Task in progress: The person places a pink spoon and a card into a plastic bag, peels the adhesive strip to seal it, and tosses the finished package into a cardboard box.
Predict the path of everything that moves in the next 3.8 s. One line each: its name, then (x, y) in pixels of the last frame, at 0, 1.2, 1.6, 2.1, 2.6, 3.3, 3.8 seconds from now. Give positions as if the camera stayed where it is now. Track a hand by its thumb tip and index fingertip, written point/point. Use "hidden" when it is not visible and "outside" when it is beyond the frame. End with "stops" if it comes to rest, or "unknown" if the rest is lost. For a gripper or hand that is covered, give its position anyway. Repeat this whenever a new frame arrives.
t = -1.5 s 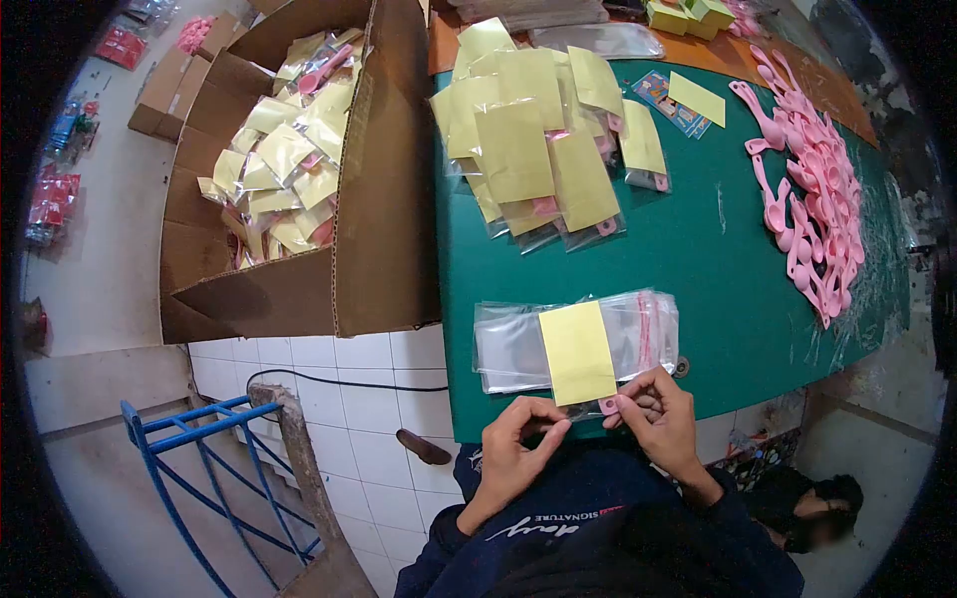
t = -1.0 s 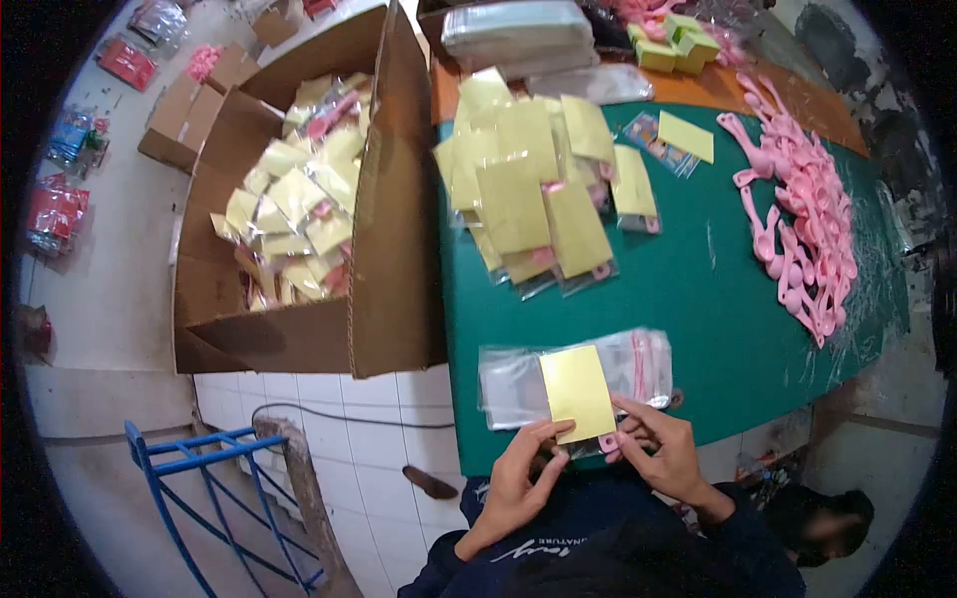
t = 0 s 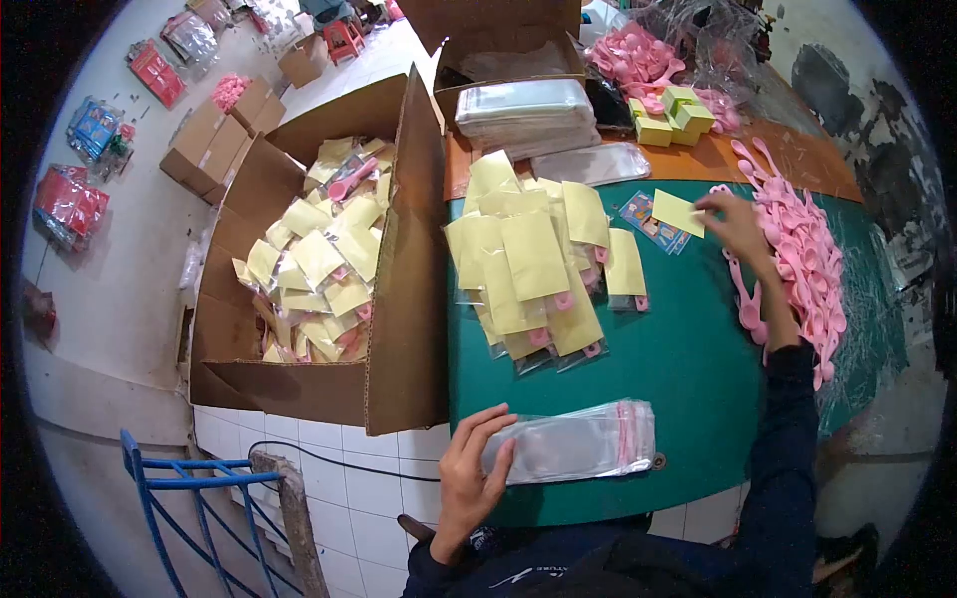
pink plastic spoon: hidden (731, 249) (717, 368) (653, 420) (632, 424) (622, 438) (631, 432)
clear plastic bag: (571, 443) (571, 443) (572, 445) (548, 448) (551, 462) stops
left hand: (511, 441)/(511, 419) (579, 436)/(580, 415) (573, 429)/(580, 416) (548, 429)/(543, 410) (552, 477)/(549, 472) (562, 457)/(558, 425) (567, 464)/(567, 431)
right hand: (699, 219)/(699, 203) (727, 245)/(729, 232) (737, 332)/(727, 323) (675, 401)/(686, 380) (649, 416)/(665, 399) (661, 421)/(679, 399) (674, 417)/(694, 397)

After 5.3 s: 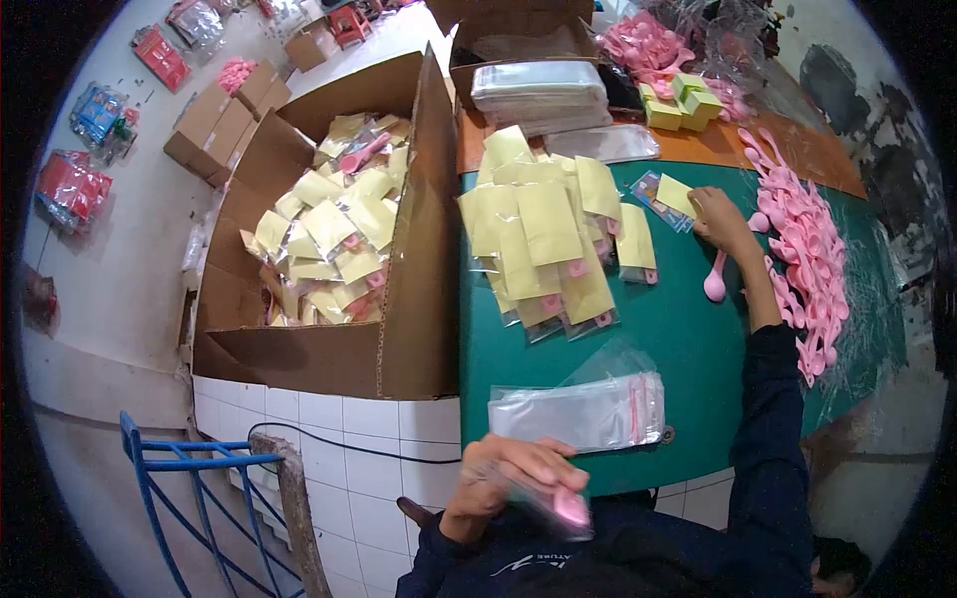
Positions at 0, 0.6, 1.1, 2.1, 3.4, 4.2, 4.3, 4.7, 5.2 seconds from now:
pink plastic spoon: (550, 499) (513, 461) (548, 427) (584, 440) (569, 408) (570, 415) (571, 413) (570, 414) (578, 432)
clear plastic bag: (535, 496) (516, 480) (557, 420) (575, 428) (556, 409) (556, 412) (556, 412) (556, 417) (563, 432)
printed card with yellow back: (680, 196) (675, 197) (623, 335) (583, 428) (549, 388) (548, 394) (548, 395) (547, 395) (555, 412)
left hand: (498, 481)/(544, 475) (484, 437)/(516, 438) (538, 384)/(564, 385) (555, 445)/(540, 385) (540, 468)/(522, 427) (540, 465)/(520, 409) (544, 467)/(523, 411) (540, 467)/(559, 442) (536, 493)/(557, 482)
right hand: (702, 214)/(695, 195) (697, 209)/(694, 201) (663, 313)/(651, 299) (622, 421)/(636, 411) (583, 485)/(578, 456) (552, 497)/(552, 486) (563, 501)/(564, 487) (796, 257)/(796, 250) (600, 472)/(597, 458)

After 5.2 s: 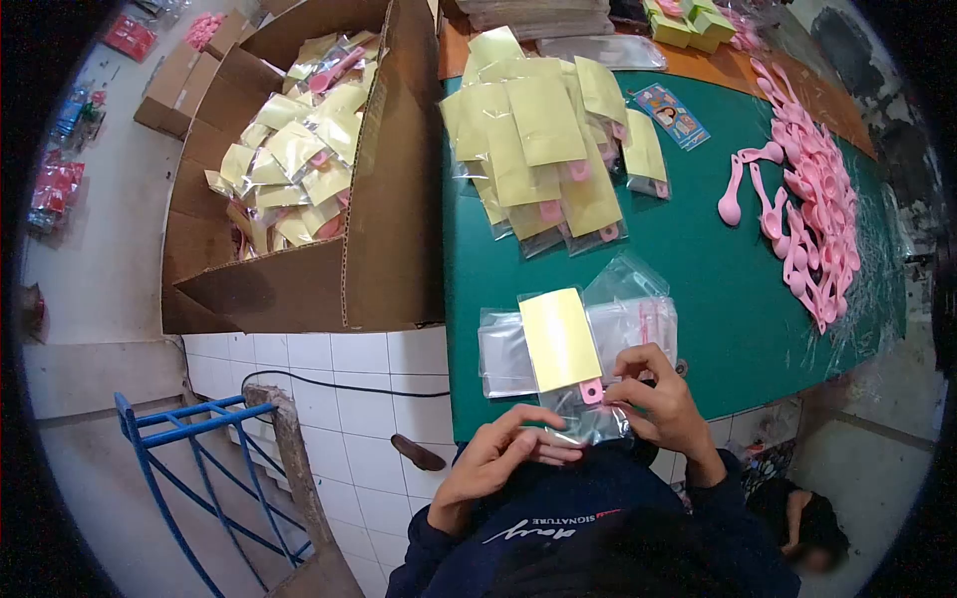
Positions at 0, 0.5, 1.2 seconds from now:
left hand: (537, 437)/(561, 424) (552, 431)/(545, 419) (548, 424)/(540, 396)
right hand: (609, 412)/(607, 396) (607, 417)/(609, 406) (604, 403)/(601, 376)

